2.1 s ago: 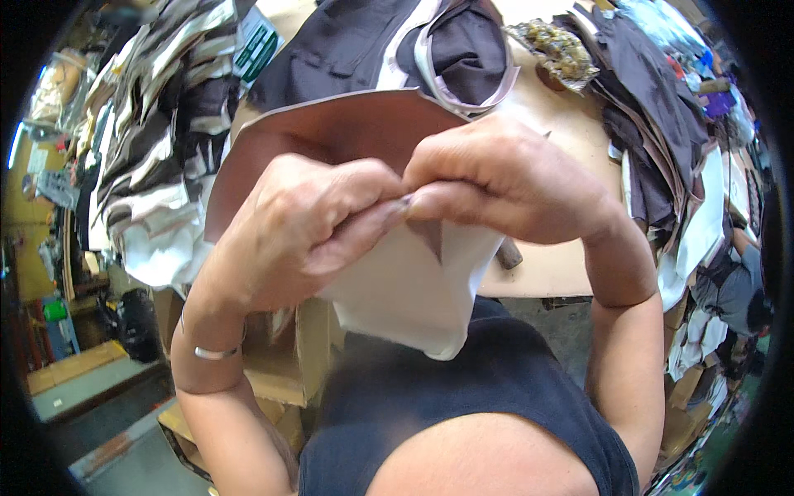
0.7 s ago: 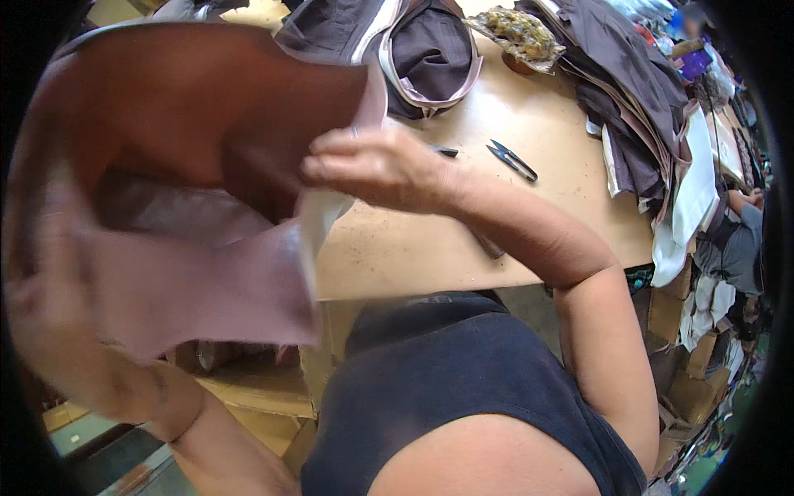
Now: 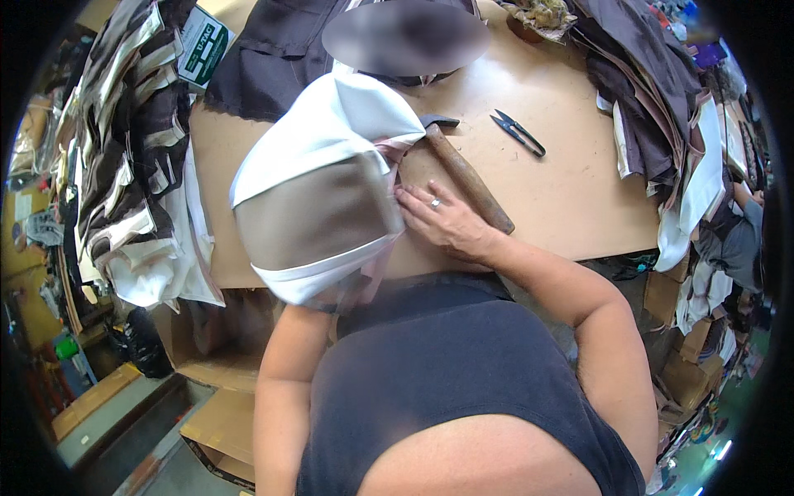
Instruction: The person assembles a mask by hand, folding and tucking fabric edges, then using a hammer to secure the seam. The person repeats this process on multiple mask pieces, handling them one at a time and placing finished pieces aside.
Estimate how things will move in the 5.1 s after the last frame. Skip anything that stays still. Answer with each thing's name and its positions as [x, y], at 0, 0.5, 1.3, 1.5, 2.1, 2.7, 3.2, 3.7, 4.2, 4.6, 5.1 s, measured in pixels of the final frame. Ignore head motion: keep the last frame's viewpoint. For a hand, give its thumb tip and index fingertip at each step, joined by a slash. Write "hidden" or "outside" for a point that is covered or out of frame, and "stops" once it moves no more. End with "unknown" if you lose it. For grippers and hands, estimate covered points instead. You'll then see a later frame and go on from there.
white and pink leather piece: [325, 192] [318, 199] [329, 191] [322, 198] [280, 195] outside hidden [719, 151] [719, 164] stops
hammer with wooden handle: [462, 171] [461, 162] [467, 211] [459, 232] [504, 184] stops
white and pink leather piece: [143, 273] [143, 273] [143, 273] [143, 273] [143, 273] [143, 273] [143, 273] [143, 273] [143, 273] [109, 306] [85, 315]
left hand: [377, 181]/[383, 149] [377, 173]/[380, 140] [388, 164]/[391, 130] [381, 164]/[382, 130] [156, 179]/[134, 139] unknown
right hand: [425, 223]/[403, 203] [484, 184]/[469, 150] [473, 215]/[436, 187] [457, 237]/[419, 218] [398, 154]/[416, 85] [375, 158]/[313, 39] unknown

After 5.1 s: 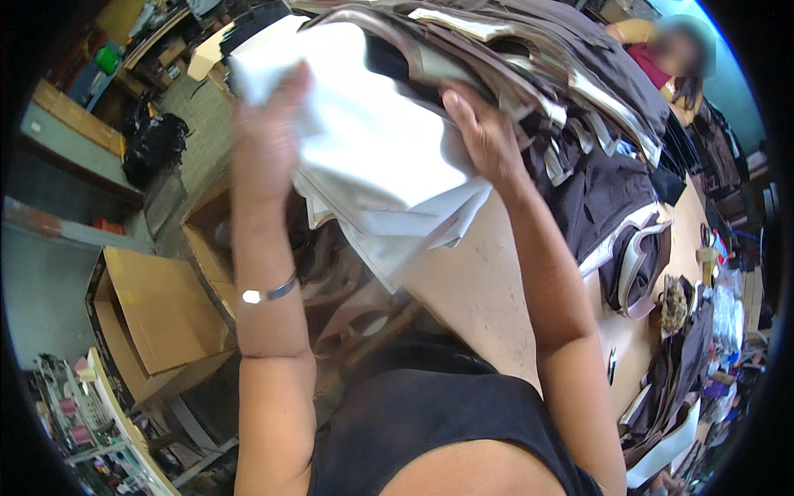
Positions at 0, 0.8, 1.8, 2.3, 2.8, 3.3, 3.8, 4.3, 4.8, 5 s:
white and pink leather piece: [366, 130] [493, 361] [583, 344] [602, 360] [641, 357] [651, 385] [654, 396] [666, 414] stops
left hand: [291, 74]/[299, 81] [557, 192]/[545, 167] [602, 225]/[597, 205] [622, 243]/[621, 222] [645, 281]/[655, 240] [645, 335]/[653, 302] [666, 373]/[687, 342] [687, 396]/[689, 361] [691, 393]/[685, 369] [687, 392]/[681, 379]
right hand: [448, 100]/[445, 88] [537, 278]/[489, 270] [649, 362]/[652, 348] [670, 354]/[681, 329] [677, 351]/[692, 329] [685, 363]/[699, 335] [686, 367]/[703, 351] [680, 405]/[704, 368] [682, 390]/[697, 362] [683, 391]/[688, 372]

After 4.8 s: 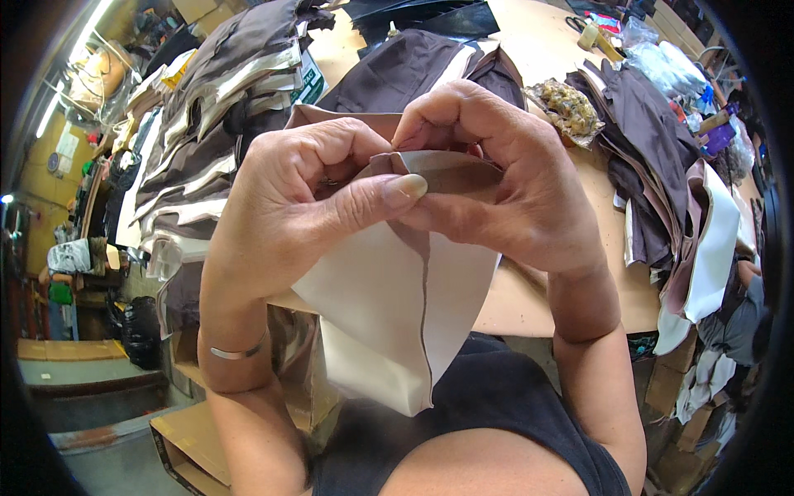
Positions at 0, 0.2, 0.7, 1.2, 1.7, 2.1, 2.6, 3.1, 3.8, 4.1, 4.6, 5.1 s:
white and pink leather piece: [397, 273] [392, 274] [390, 265] [410, 253] [409, 262] [402, 262] [402, 264] [399, 263] [404, 262] [396, 234] [373, 119] [392, 172]
left hand: [424, 198]/[400, 176] [411, 205]/[389, 199] [414, 186]/[396, 192] [371, 213]/[409, 197] [376, 216]/[409, 197] [382, 219]/[399, 197] [411, 246]/[391, 195] [404, 225]/[388, 232] [373, 274]/[367, 258] [295, 190]/[310, 173] [382, 205]/[454, 149] [417, 212]/[444, 165]
right hand: [408, 211]/[404, 144] [426, 207]/[425, 171] [437, 211]/[430, 160] [468, 167]/[454, 179] [444, 214]/[445, 192] [434, 206]/[432, 190] [435, 213]/[431, 199] [428, 228]/[436, 211] [449, 244]/[452, 236] [446, 356]/[432, 331] [431, 226]/[424, 213] [521, 279]/[532, 257]

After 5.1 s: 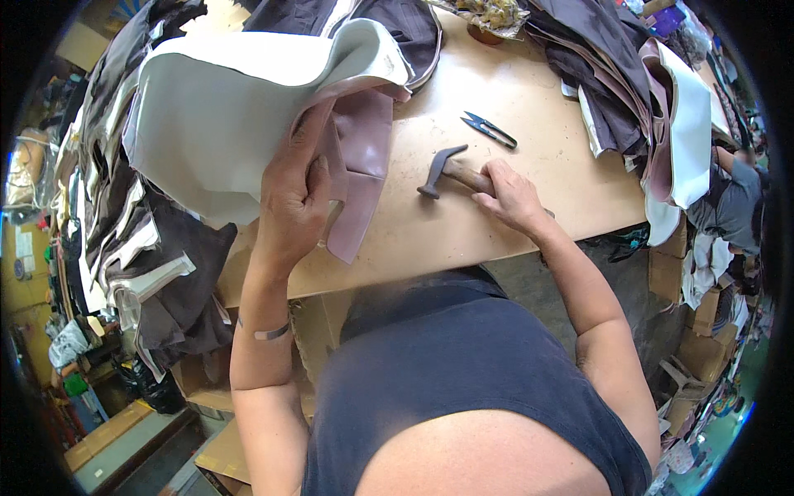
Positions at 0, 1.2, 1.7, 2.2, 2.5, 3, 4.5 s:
hammer with wooden handle: [474, 181] [466, 193] [462, 209] stops
white and pink leather piece: [267, 130] [248, 126] [112, 219] [96, 224] [190, 208] [189, 220] [192, 298]
left hand: [314, 162]/[323, 98] [254, 182]/[246, 137] [168, 335]/[97, 274] unknown
right hand: [478, 196]/[483, 170] [454, 181]/[445, 135] [215, 200]/[177, 173] unknown

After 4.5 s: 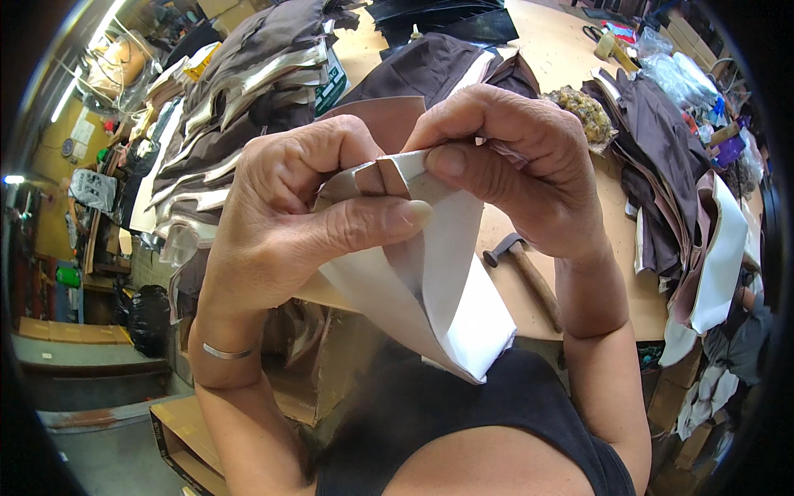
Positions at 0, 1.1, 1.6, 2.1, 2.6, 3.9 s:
white and pink leather piece: [416, 254] [409, 260] [411, 253] [421, 243] [417, 243] [401, 246]
left hand: [426, 221]/[385, 193] [407, 222]/[381, 197] [427, 258]/[394, 181] [379, 231]/[406, 215] [386, 223]/[399, 202] [345, 236]/[346, 216]
right hand: [432, 166]/[420, 150] [432, 183]/[416, 152] [457, 148]/[417, 156] [444, 206]/[443, 188] [442, 206]/[445, 192] [467, 194]/[471, 181]

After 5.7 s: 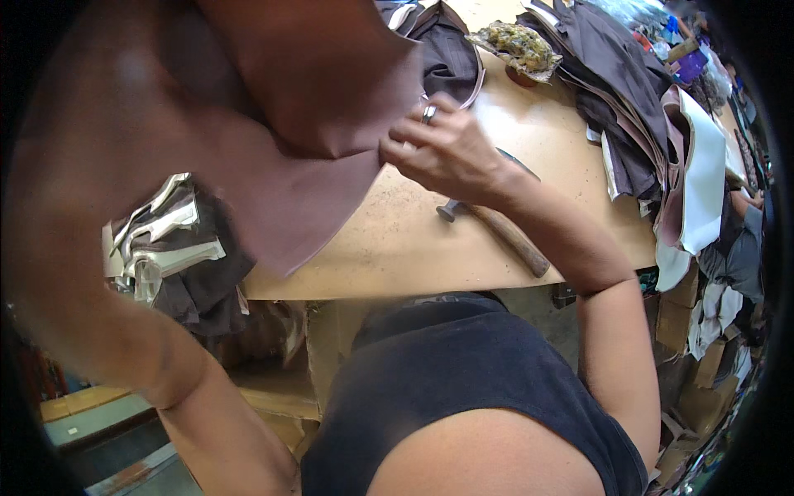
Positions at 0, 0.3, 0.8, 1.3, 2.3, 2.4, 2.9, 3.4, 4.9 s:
hammer with wooden handle: [499, 226] [470, 217] [459, 209] [449, 241] [477, 214] [465, 209] [486, 215] stops
white and pink leather piece: [254, 124] [355, 136] [361, 141] [349, 154] [336, 133] [311, 125] [294, 135] [729, 100] [556, 152]
right hand: [405, 165]/[397, 152] [453, 215]/[452, 192] [469, 213]/[449, 189] [461, 238]/[435, 221] [475, 231]/[473, 194] [453, 223]/[465, 173] [355, 241]/[318, 138] [723, 146]/[719, 135] [234, 230]/[219, 234]

